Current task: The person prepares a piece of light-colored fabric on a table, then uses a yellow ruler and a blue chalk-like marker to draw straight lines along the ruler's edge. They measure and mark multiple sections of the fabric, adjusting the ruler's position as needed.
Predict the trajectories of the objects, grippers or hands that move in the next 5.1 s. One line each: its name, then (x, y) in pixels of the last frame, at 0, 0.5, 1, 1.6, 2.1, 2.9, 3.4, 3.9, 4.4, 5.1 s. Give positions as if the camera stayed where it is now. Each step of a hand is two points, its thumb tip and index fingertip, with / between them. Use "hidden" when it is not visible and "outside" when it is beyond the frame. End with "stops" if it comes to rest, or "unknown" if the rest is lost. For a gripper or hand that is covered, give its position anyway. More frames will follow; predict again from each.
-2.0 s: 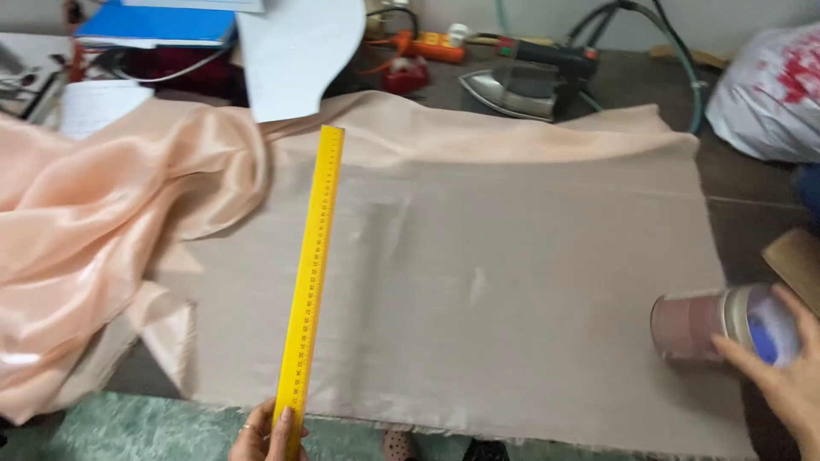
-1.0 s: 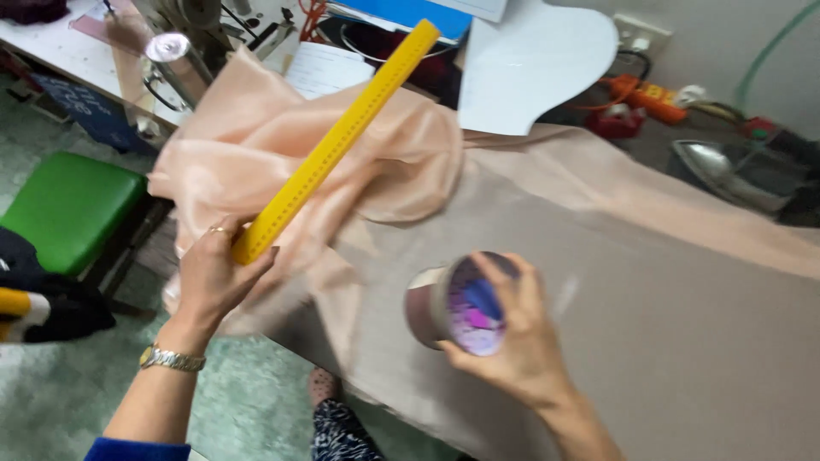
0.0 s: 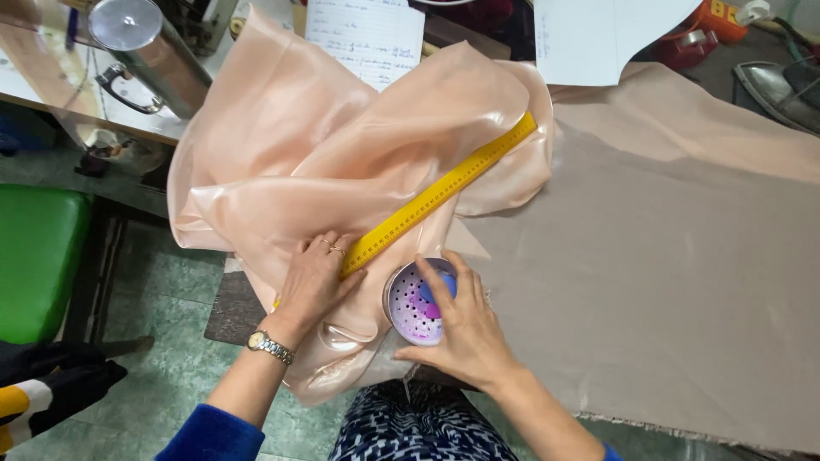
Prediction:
tin can with perforated top: (422, 303) (442, 290) stops
blue tailor's chalk: (439, 288) (439, 288) (439, 288) (448, 293) (444, 291) (407, 294) (397, 296) (408, 308) (403, 314) (409, 298)
left hand: (365, 272)/(360, 237) (431, 305)/(442, 285) (434, 306)/(438, 282) (434, 310)/(429, 284) (413, 302)/(421, 286) (406, 311)/(401, 302) (386, 309)/(377, 299) (396, 323)/(388, 309) (402, 312)/(400, 295) (409, 307)/(405, 285)
right hand: (396, 359)/(418, 258) (493, 286)/(484, 273) (498, 274)/(487, 265) (489, 269)/(478, 262) (461, 288)/(462, 279) (437, 292)/(442, 270) (431, 292)/(437, 286) (441, 289)/(444, 287) (448, 283)/(454, 281) (445, 282)/(431, 280)

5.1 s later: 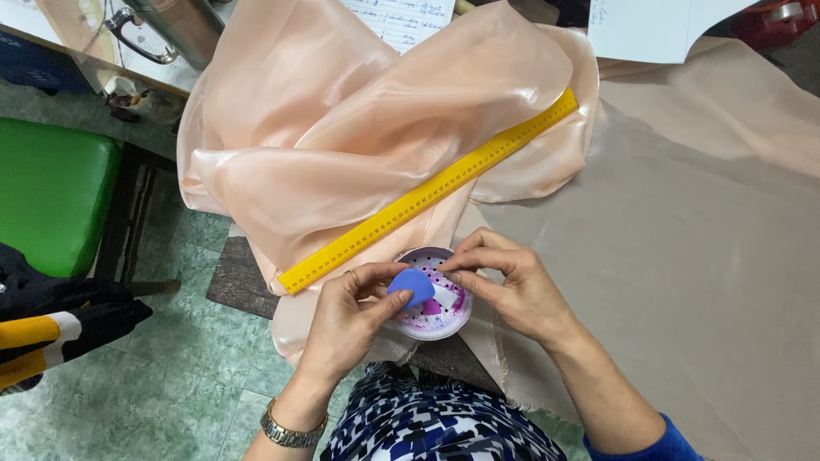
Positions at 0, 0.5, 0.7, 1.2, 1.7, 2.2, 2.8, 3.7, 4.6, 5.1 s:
razor blade: (438, 269) (440, 268) (439, 270) (441, 268) (434, 273) (435, 281) (440, 296) (432, 281) (436, 295) (432, 277)
right hand: (453, 274)/(438, 269) (448, 281)/(443, 263) (450, 281)/(446, 270) (452, 279)/(448, 268) (445, 278)/(441, 272) (447, 283)/(440, 280) (450, 295)/(439, 289) (446, 287)/(440, 279) (448, 298)/(437, 292) (446, 283)/(440, 279)

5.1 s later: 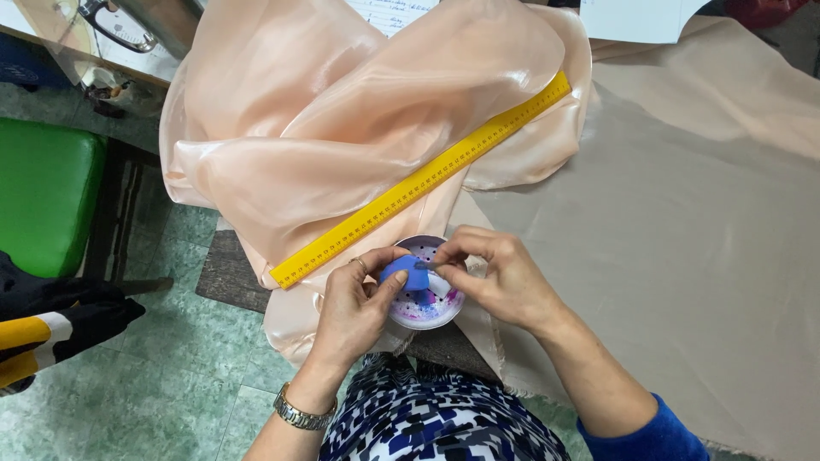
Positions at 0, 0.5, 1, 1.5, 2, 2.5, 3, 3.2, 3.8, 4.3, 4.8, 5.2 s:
razor blade: (425, 265) (427, 280) (426, 262) (428, 269) (424, 267) (424, 268) (429, 287) (427, 282) (428, 292) (430, 289) (431, 279) (424, 270)
right hand: (440, 271)/(433, 267) (443, 281)/(431, 278) (440, 270)/(435, 265) (442, 275)/(433, 270) (440, 273)/(434, 267) (439, 273)/(434, 268) (443, 287)/(434, 284) (442, 282)/(434, 280) (444, 292)/(437, 291) (444, 290)/(435, 288) (444, 282)/(434, 278) (440, 275)/(431, 272)

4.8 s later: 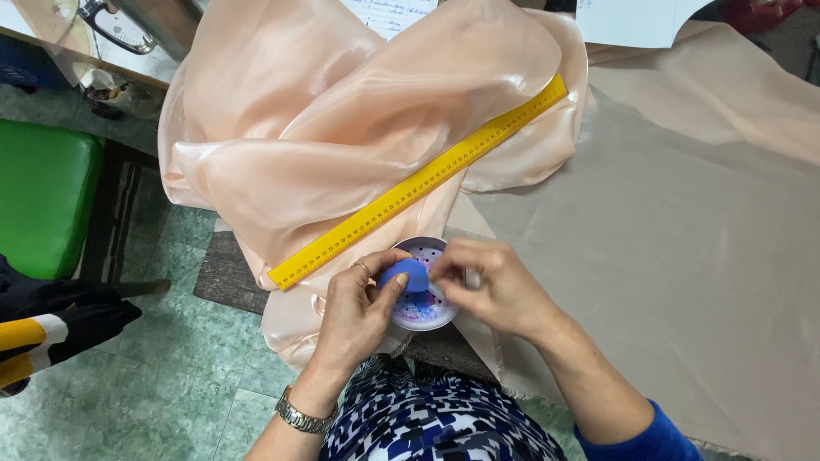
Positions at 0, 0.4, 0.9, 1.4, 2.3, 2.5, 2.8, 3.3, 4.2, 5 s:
blue tailor's chalk: (405, 277) (403, 274) (405, 272) (413, 292) (404, 280) (405, 282) (408, 289) (409, 292) (408, 299) (408, 307)
razor blade: (425, 280) (418, 271) (421, 294) (457, 254) (423, 310) (416, 322) (416, 324) (419, 319) (422, 324) (439, 296)
left hand: (407, 278)/(413, 257) (406, 273)/(412, 252) (406, 273)/(412, 252) (425, 305)/(428, 273) (406, 282)/(405, 279) (404, 281)/(403, 283) (407, 286)/(410, 287) (410, 292)/(416, 287) (409, 299)/(414, 295) (409, 307)/(413, 296)
right hand: (438, 283)/(428, 279) (434, 276)/(425, 273) (439, 293)/(432, 292) (461, 268)/(455, 247) (433, 316)/(430, 323) (423, 319)/(427, 332) (423, 321)/(426, 332) (426, 319)/(430, 327) (431, 324)/(430, 330) (451, 300)/(447, 303)

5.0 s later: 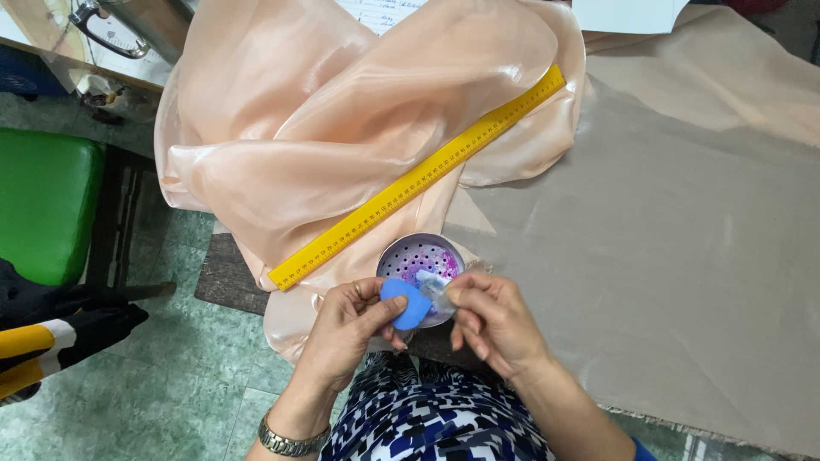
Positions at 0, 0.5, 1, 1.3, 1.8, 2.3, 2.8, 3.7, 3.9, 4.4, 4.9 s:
razor blade: (436, 292) (422, 321) (419, 324) (431, 315) (425, 321) (436, 305) (425, 324) (413, 330) (429, 314) (435, 311) (443, 290)
right hand: (448, 295)/(443, 299) (428, 321)/(433, 331) (427, 318)/(431, 331) (435, 311)/(433, 320) (433, 321)/(435, 331) (446, 303)/(445, 310) (432, 321)/(436, 331) (422, 327)/(424, 336) (435, 312)/(433, 319) (440, 306)/(438, 313) (453, 285)/(455, 294)

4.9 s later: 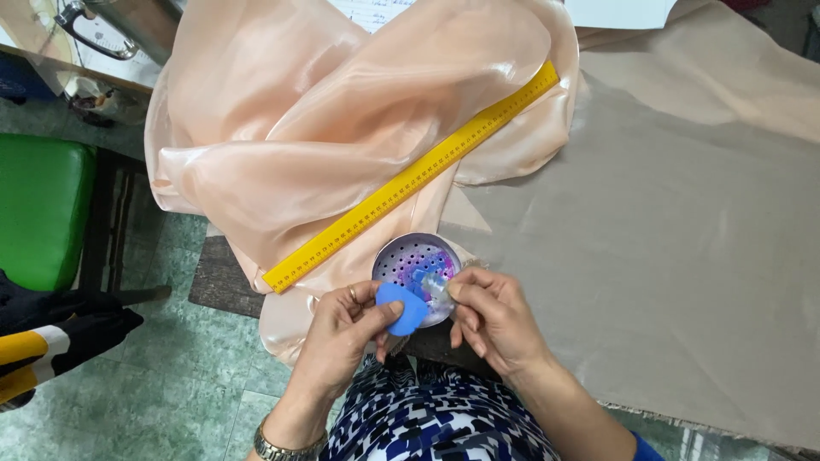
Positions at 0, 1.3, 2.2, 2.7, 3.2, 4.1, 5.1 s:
yellow ruler: (411, 179) (418, 174) (369, 128) (467, 230) (531, 286) (560, 333) (587, 292)
blue tailor's chalk: (401, 309) (553, 254) (720, 344) (758, 271) (758, 267) (726, 234) (652, 263)
razor blade: (437, 292) (400, 288) stops
left hand: (402, 305)/(405, 305) (365, 226)/(355, 200) (312, 195)/(309, 199) (430, 350)/(428, 352) (508, 385)/(498, 374) (531, 399)/(533, 399) (545, 408)/(546, 411)
right hand: (446, 287)/(448, 296) (555, 259)/(554, 251) (719, 352)/(733, 354) (762, 280)/(767, 278) (762, 274)/(764, 267) (730, 239)/(737, 236) (658, 270)/(658, 260)

